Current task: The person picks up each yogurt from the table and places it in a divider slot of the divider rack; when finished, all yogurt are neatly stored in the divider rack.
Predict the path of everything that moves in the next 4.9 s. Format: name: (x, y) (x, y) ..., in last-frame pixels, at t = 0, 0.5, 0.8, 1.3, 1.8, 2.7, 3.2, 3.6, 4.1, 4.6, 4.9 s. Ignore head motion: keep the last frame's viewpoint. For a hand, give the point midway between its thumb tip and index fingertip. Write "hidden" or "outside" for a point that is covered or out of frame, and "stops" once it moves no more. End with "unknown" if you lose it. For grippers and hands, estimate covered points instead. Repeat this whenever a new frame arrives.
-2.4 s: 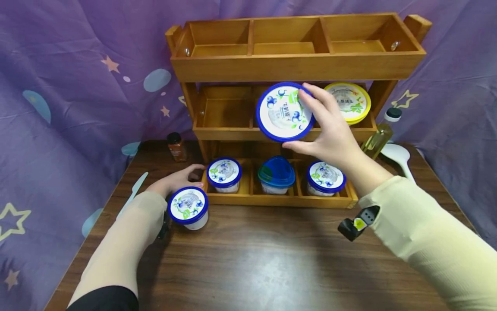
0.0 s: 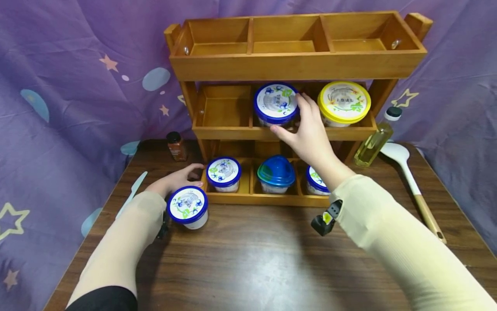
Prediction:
blue-rimmed yogurt cup: (189, 206) (189, 206) (189, 206) (189, 206) (189, 206) (188, 207) (200, 209) (202, 209) (204, 214) (205, 212) (206, 206)
right hand: (291, 112) (296, 137) (284, 156) (250, 192) (218, 208) (201, 210) (211, 211) (210, 212) (213, 216) (214, 212) (216, 207)

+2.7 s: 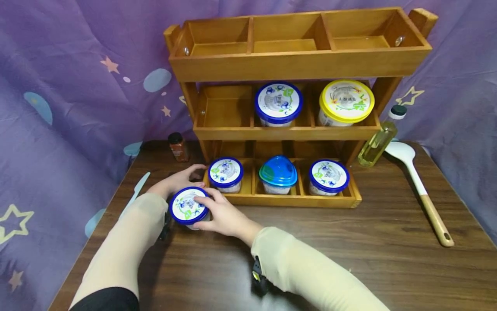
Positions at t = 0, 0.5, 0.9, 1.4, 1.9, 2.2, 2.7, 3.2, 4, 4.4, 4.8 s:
blue-rimmed yogurt cup: (190, 207) (202, 210) (204, 209) (206, 214) (207, 213) (207, 207) (221, 187) (223, 156) (227, 111) (222, 108) (220, 108)
right hand: (202, 211) (213, 212) (212, 212) (215, 217) (216, 213) (217, 208) (231, 188) (233, 159) (237, 118) (233, 117) (231, 119)

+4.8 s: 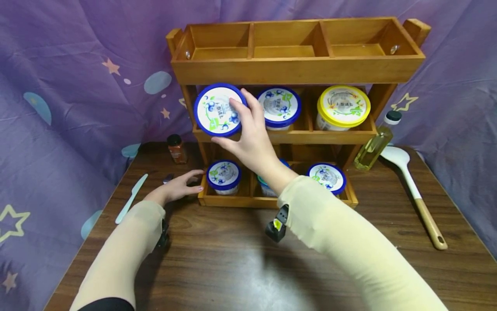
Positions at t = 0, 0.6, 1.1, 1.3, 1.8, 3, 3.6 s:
right hand: (231, 121) (226, 127) (227, 120) (226, 118) (229, 115) (232, 135) (246, 154)

